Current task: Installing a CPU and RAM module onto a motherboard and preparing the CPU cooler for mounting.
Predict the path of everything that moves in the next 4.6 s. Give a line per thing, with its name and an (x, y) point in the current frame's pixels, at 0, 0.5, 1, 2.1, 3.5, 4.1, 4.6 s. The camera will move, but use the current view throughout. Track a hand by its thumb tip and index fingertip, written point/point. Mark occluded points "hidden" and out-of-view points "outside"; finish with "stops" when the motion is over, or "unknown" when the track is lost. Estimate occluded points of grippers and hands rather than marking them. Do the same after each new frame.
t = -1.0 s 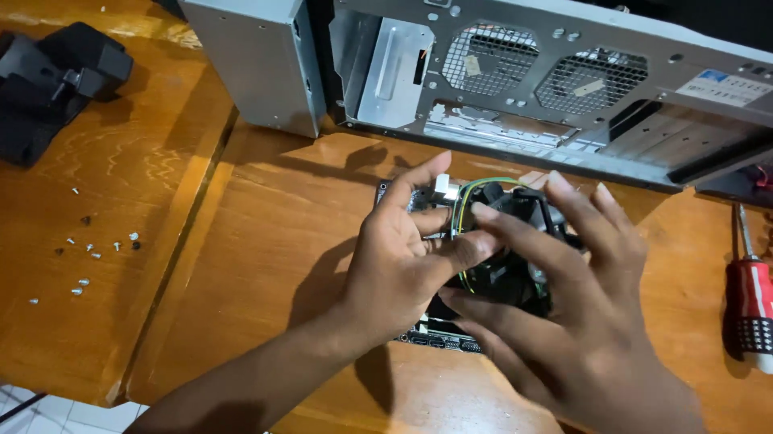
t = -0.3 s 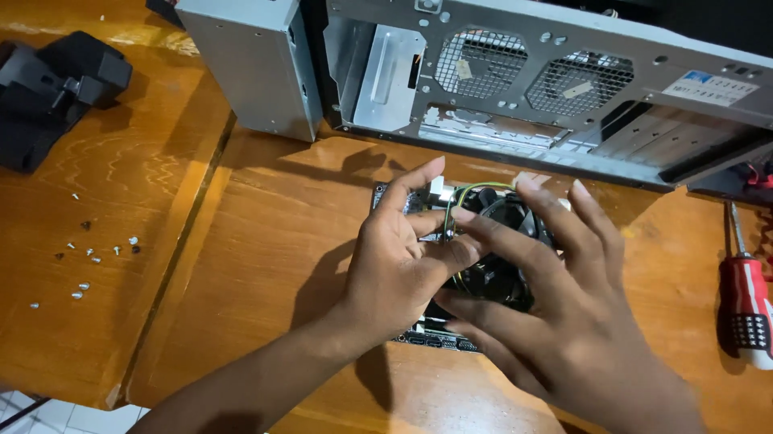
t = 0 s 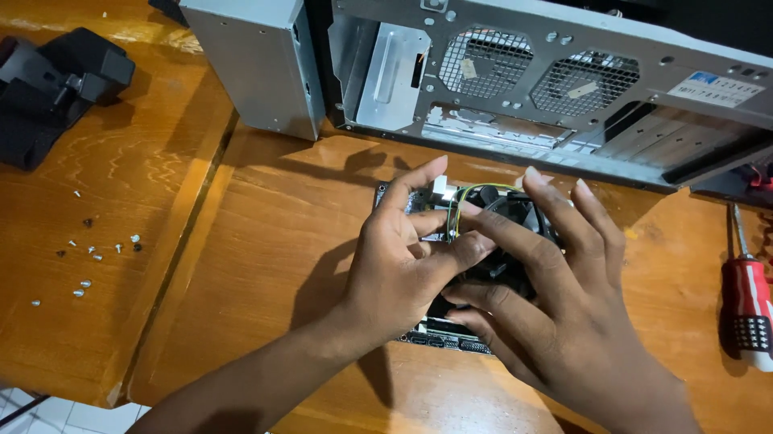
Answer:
black Intel CPU cooler fan: (504, 246) (505, 239) (562, 249) (549, 239) (578, 265) (556, 273) (556, 266)
left hand: (482, 239)/(449, 160) (483, 229)/(439, 152) (521, 270)/(509, 177) (538, 287)/(491, 189) (512, 220)/(516, 193) (467, 234)/(465, 233) (469, 232)/(458, 228)
right hand: (449, 317)/(459, 290) (514, 345)/(559, 174) (534, 308)/(620, 245) (559, 339)/(709, 213) (572, 328)/(568, 198) (557, 334)/(545, 216) (558, 339)/(542, 215)

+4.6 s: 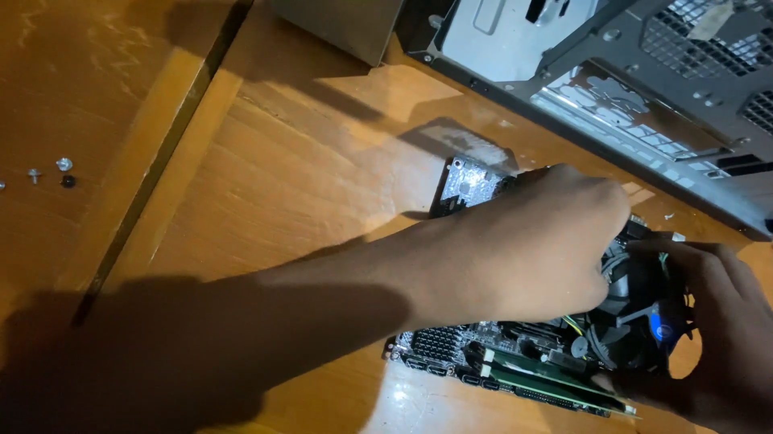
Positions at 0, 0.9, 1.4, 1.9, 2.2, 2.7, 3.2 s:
black Intel CPU cooler fan: (635, 310) (621, 328) (637, 307) (652, 329) (665, 328) (644, 311) (638, 319)
left hand: (588, 272)/(581, 267) (581, 226)/(574, 226) (505, 231)/(464, 189) (533, 282)/(490, 186) (511, 277)/(458, 183) (497, 272)/(454, 184) (493, 272)/(458, 183)
right hand: (609, 388)/(638, 245) (615, 290)/(627, 242) (733, 287)/(675, 271) (743, 303)/(726, 265) (626, 299)/(638, 256) (611, 262)/(612, 239) (617, 264)/(612, 238)

